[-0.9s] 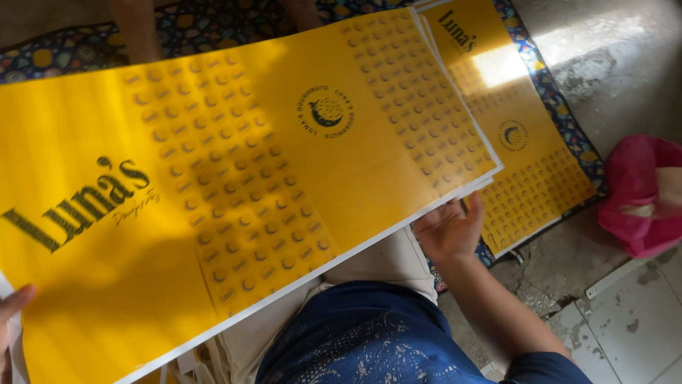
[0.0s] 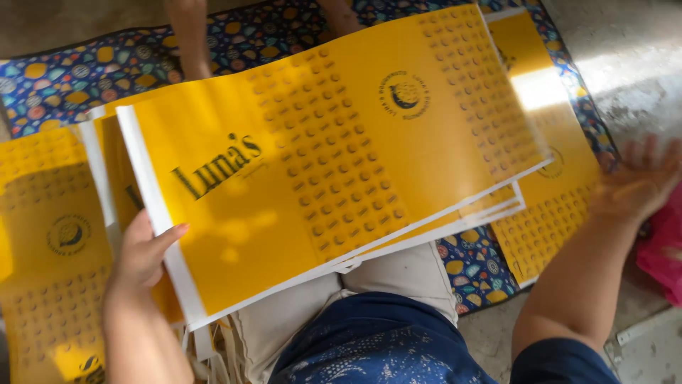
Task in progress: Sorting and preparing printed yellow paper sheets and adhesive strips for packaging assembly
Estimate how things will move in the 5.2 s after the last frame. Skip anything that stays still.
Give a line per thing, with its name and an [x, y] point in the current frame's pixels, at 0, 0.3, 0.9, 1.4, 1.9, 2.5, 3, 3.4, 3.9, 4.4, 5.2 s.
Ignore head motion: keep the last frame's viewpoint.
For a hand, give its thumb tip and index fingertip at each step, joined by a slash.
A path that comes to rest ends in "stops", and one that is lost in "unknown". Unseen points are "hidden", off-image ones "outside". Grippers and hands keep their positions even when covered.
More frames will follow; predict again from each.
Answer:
yellow Luna's printed sheet: [325, 165] [337, 158] [313, 152] [298, 147] [302, 149] [299, 154] [298, 161] [297, 158] [302, 156] [293, 163] [271, 169]
long white paper strip: [159, 213] [166, 214] [168, 213] [150, 212] [166, 209] [153, 205] [160, 209] [161, 223] [160, 221] [140, 222] [121, 230]
left hand: [185, 225]/[179, 200] [192, 221]/[178, 197] [138, 156]/[134, 152] [119, 159]/[123, 154] [118, 122]/[123, 118] [152, 204]/[131, 188] [168, 200]/[147, 188] [156, 221]/[153, 212] [172, 258]/[169, 255] [184, 287]/[166, 267] [157, 322]/[132, 286]
right hand: [681, 158]/[668, 136] [386, 129]/[386, 95] [152, 200]/[146, 159] [143, 166]/[142, 138] [136, 165]/[127, 125] [166, 190]/[140, 156] [174, 225]/[155, 191] [170, 225]/[155, 192] [176, 224]/[159, 192] [182, 253]/[162, 217] [163, 283]/[149, 239]

